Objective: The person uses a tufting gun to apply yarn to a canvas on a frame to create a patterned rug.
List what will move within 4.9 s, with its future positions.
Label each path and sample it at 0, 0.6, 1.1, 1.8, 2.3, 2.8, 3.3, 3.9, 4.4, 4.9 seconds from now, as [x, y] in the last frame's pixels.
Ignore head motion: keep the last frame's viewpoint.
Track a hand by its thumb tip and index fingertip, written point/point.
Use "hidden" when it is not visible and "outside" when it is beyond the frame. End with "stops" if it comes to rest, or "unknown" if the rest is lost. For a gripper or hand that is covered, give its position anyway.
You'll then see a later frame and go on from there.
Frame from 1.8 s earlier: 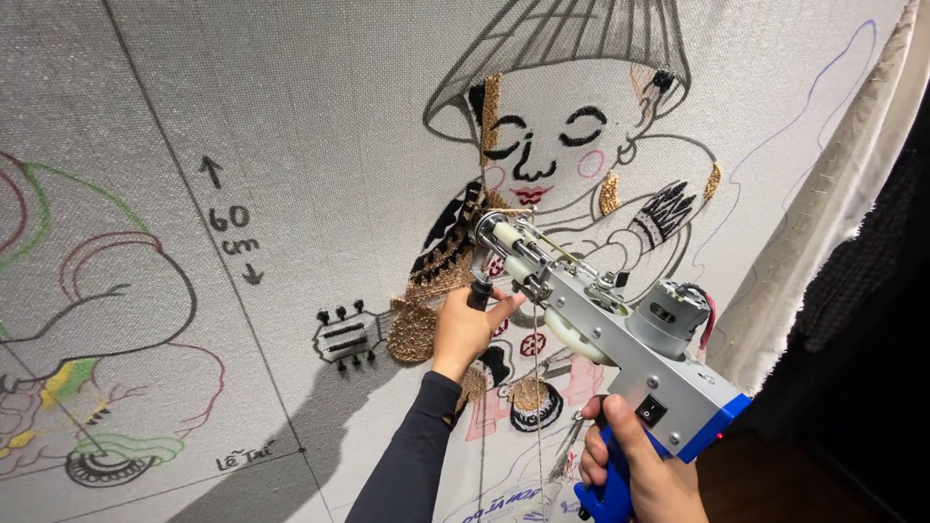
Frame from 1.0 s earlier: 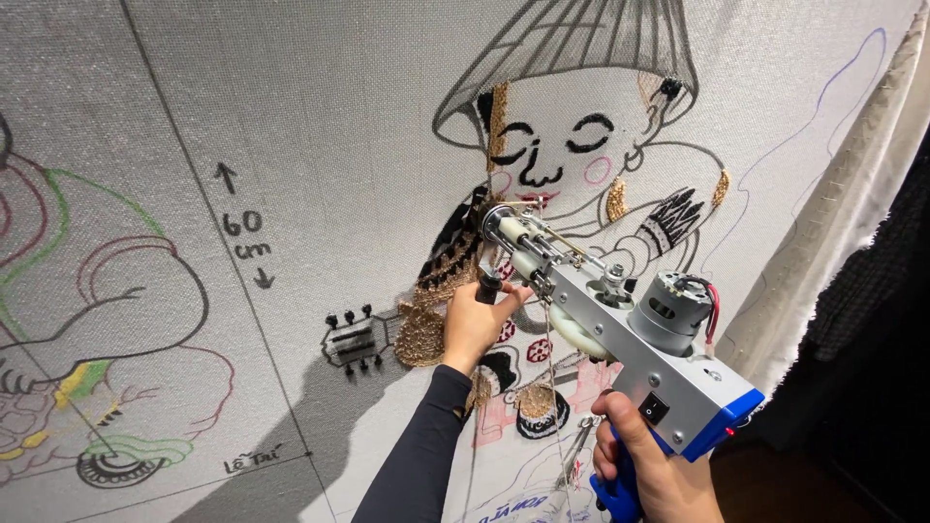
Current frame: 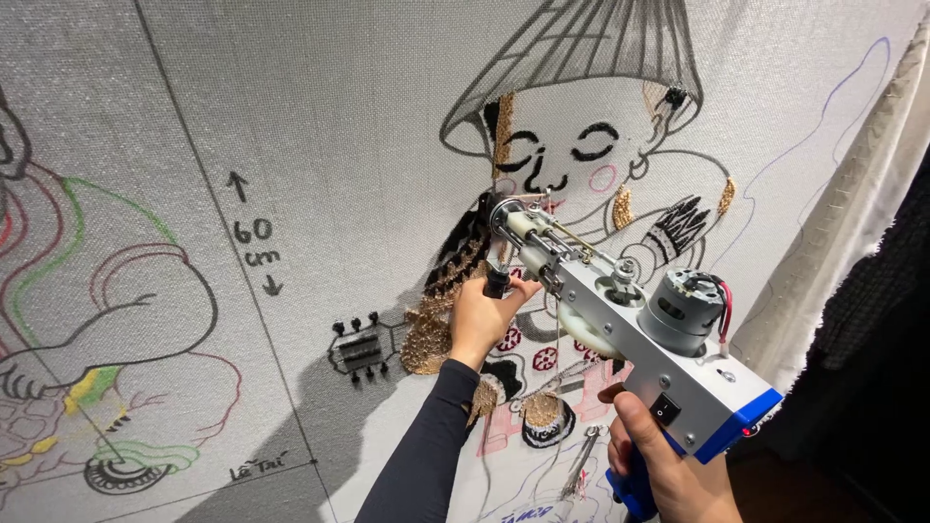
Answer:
silver and blue tufting gun: [644, 338] [649, 330] [641, 328] [644, 327] [634, 328] [643, 325] [640, 319] [653, 322] [749, 351] [711, 371]
left hand: [531, 283]/[533, 290] [541, 280]/[522, 290] [535, 279]/[533, 283] [537, 273]/[530, 278] [525, 272]/[515, 280] [537, 265]/[525, 275] [537, 259]/[523, 274] [533, 262]/[528, 259] [588, 303]/[598, 307] [569, 319]/[579, 318]
right hand: [622, 398]/[621, 400] [626, 389]/[629, 398] [616, 386]/[627, 408] [618, 388]/[626, 402] [611, 396]/[629, 415] [615, 383]/[629, 408] [613, 384]/[625, 402] [632, 385]/[634, 392] [775, 417]/[717, 405] [755, 430]/[696, 418]

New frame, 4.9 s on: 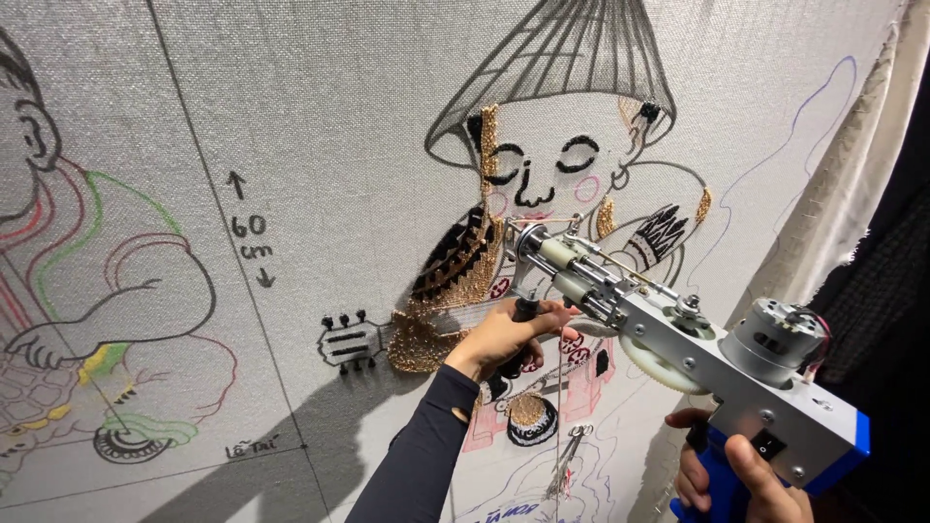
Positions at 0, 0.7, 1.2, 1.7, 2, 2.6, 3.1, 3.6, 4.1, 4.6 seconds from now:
silver and blue tufting gun: [697, 372] [706, 380] [700, 391] [673, 379] [670, 377] [655, 368] [597, 358] [604, 356] [602, 355] [609, 351]
left hand: [562, 319]/[572, 319] [497, 245]/[481, 234] [498, 283]/[489, 277] [552, 332]/[551, 328] [551, 336]/[549, 335] [543, 335]/[541, 341] [525, 310]/[519, 319] [517, 313]/[508, 309] [514, 313]/[503, 312] [516, 308]/[504, 304]
right hand: [739, 429]/[685, 418] [746, 444]/[690, 430] [735, 451]/[685, 439] [711, 438]/[661, 436] [707, 435]/[657, 435] [686, 420]/[641, 426] [588, 420]/[622, 388] [579, 413]/[567, 414] [569, 420]/[571, 423] [575, 412]/[571, 420]

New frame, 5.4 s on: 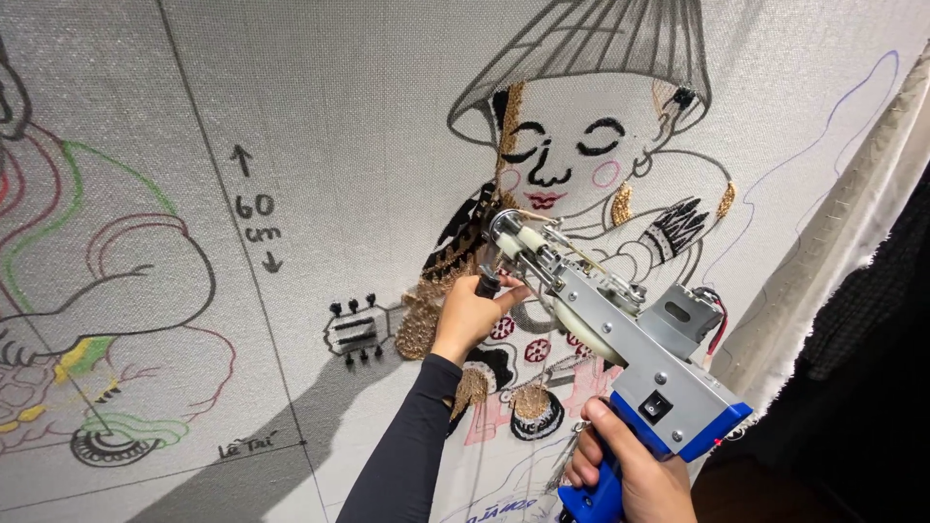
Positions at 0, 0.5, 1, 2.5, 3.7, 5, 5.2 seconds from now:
silver and blue tufting gun: [625, 343] [629, 338] [632, 336] [694, 355] [668, 364] [594, 345] [604, 326]
left hand: [527, 294]/[515, 289] [528, 287]/[520, 284] [527, 284]/[521, 280] [561, 296]/[567, 288] [547, 316]/[553, 321] [503, 285]/[487, 300] [504, 277]/[483, 296]
right hand: [593, 407]/[593, 413] [593, 397]/[591, 406] [600, 402]/[597, 403] [685, 433]/[671, 411] [667, 434]/[647, 424] [571, 409]/[575, 415] [579, 393]/[575, 391]

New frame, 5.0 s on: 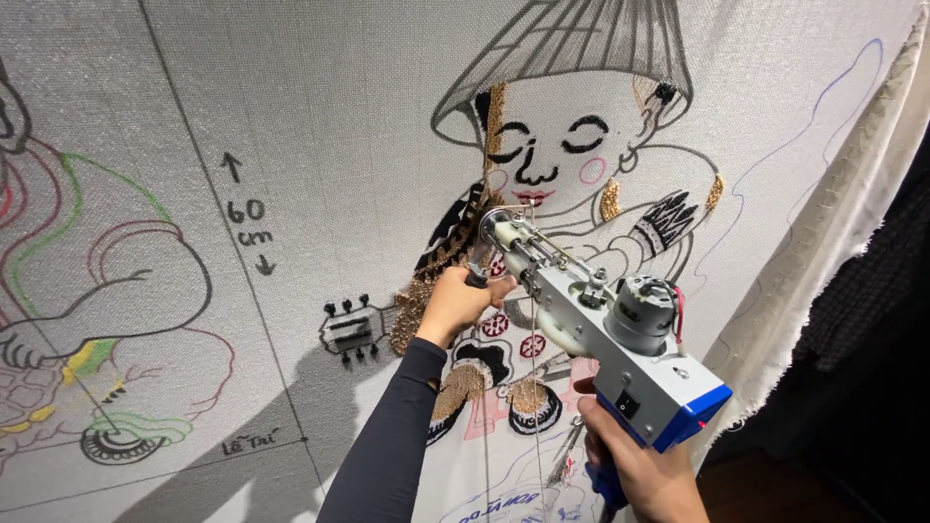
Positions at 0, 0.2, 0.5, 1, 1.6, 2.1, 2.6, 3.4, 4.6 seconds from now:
silver and blue tufting gun: [607, 340] [617, 321] [617, 319] [621, 321] [622, 317] [629, 319] [632, 315] [647, 325] [699, 365]
left hand: [514, 284]/[499, 299] [514, 276]/[494, 295] [515, 273]/[489, 296] [516, 272]/[488, 297] [518, 269]/[491, 292] [525, 263]/[495, 288] [522, 260]/[500, 279] [530, 274]/[532, 269] [481, 220]/[479, 213]
right hand: [587, 405]/[592, 411] [595, 388]/[591, 386] [594, 386]/[598, 387] [593, 386]/[599, 386] [591, 381]/[598, 381] [597, 378]/[605, 379] [599, 378]/[601, 381] [630, 391]/[624, 387] [698, 438]/[675, 420]

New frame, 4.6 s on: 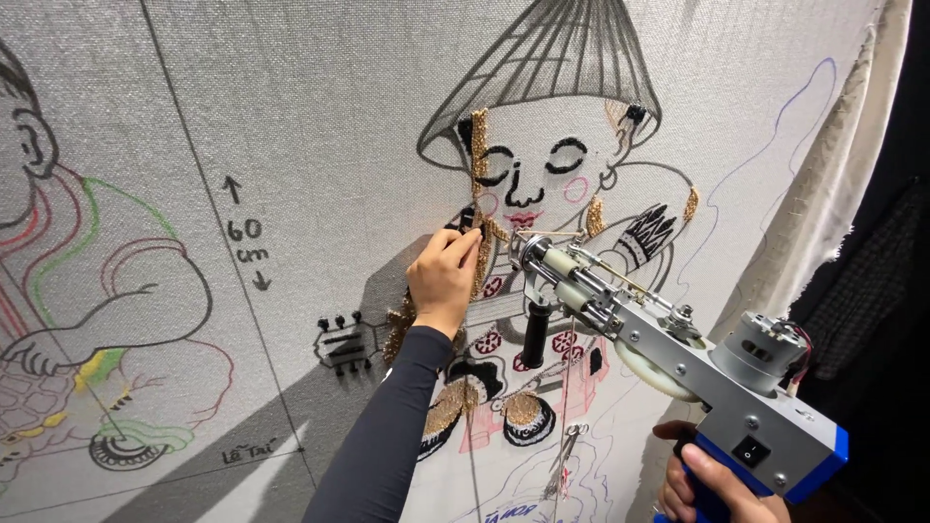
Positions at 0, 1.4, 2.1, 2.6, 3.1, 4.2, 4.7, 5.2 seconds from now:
silver and blue tufting gun: [692, 379] [675, 380] [677, 380] [676, 378] [669, 368] [585, 352] [595, 345] [599, 344]
left hand: [477, 241]/[476, 235] [479, 250]/[473, 242] [490, 244]/[485, 234] [482, 261]/[475, 275] [553, 329]/[546, 311] [507, 306]/[492, 308] [504, 302]/[492, 303] [504, 297]/[495, 297]
right hand: [692, 451]/[670, 433] [679, 451]/[660, 436] [680, 451]/[662, 439] [680, 451]/[662, 437] [673, 438]/[651, 430] [564, 415]/[564, 402] [572, 410]/[563, 404] [571, 407]/[565, 405]

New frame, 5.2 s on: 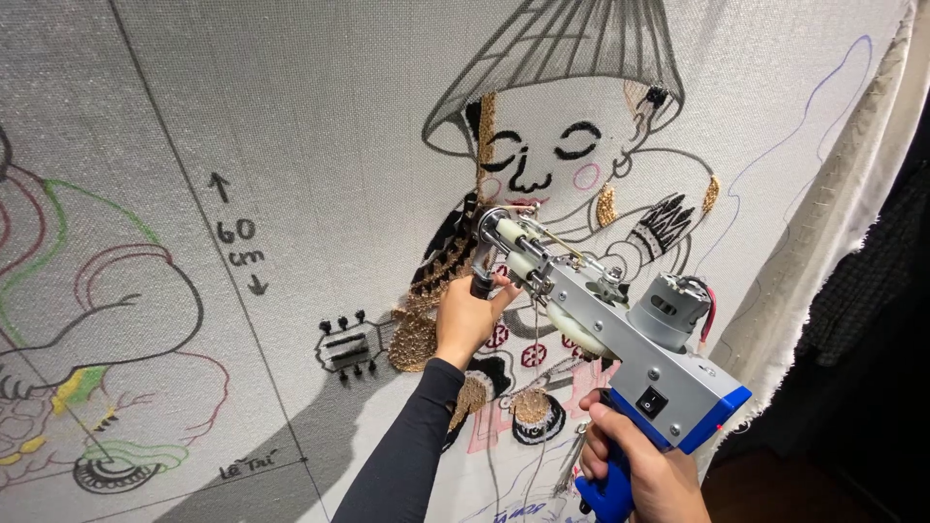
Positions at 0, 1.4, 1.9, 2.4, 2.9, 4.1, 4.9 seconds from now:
silver and blue tufting gun: [622, 338] [701, 363] [722, 366] [721, 372] [703, 368] [607, 360] [629, 338]
left hand: [517, 289]/[507, 289] [561, 306]/[556, 306] [575, 319]/[571, 322] [575, 327]/[570, 326] [571, 319]/[573, 323] [504, 291]/[499, 291] [514, 281]/[511, 286]
right hand: [596, 408]/[588, 405] [701, 445]/[676, 420] [720, 449]/[693, 423] [725, 459]/[691, 428] [709, 447]/[685, 428] [576, 433]/[569, 414] [600, 412]/[598, 407]

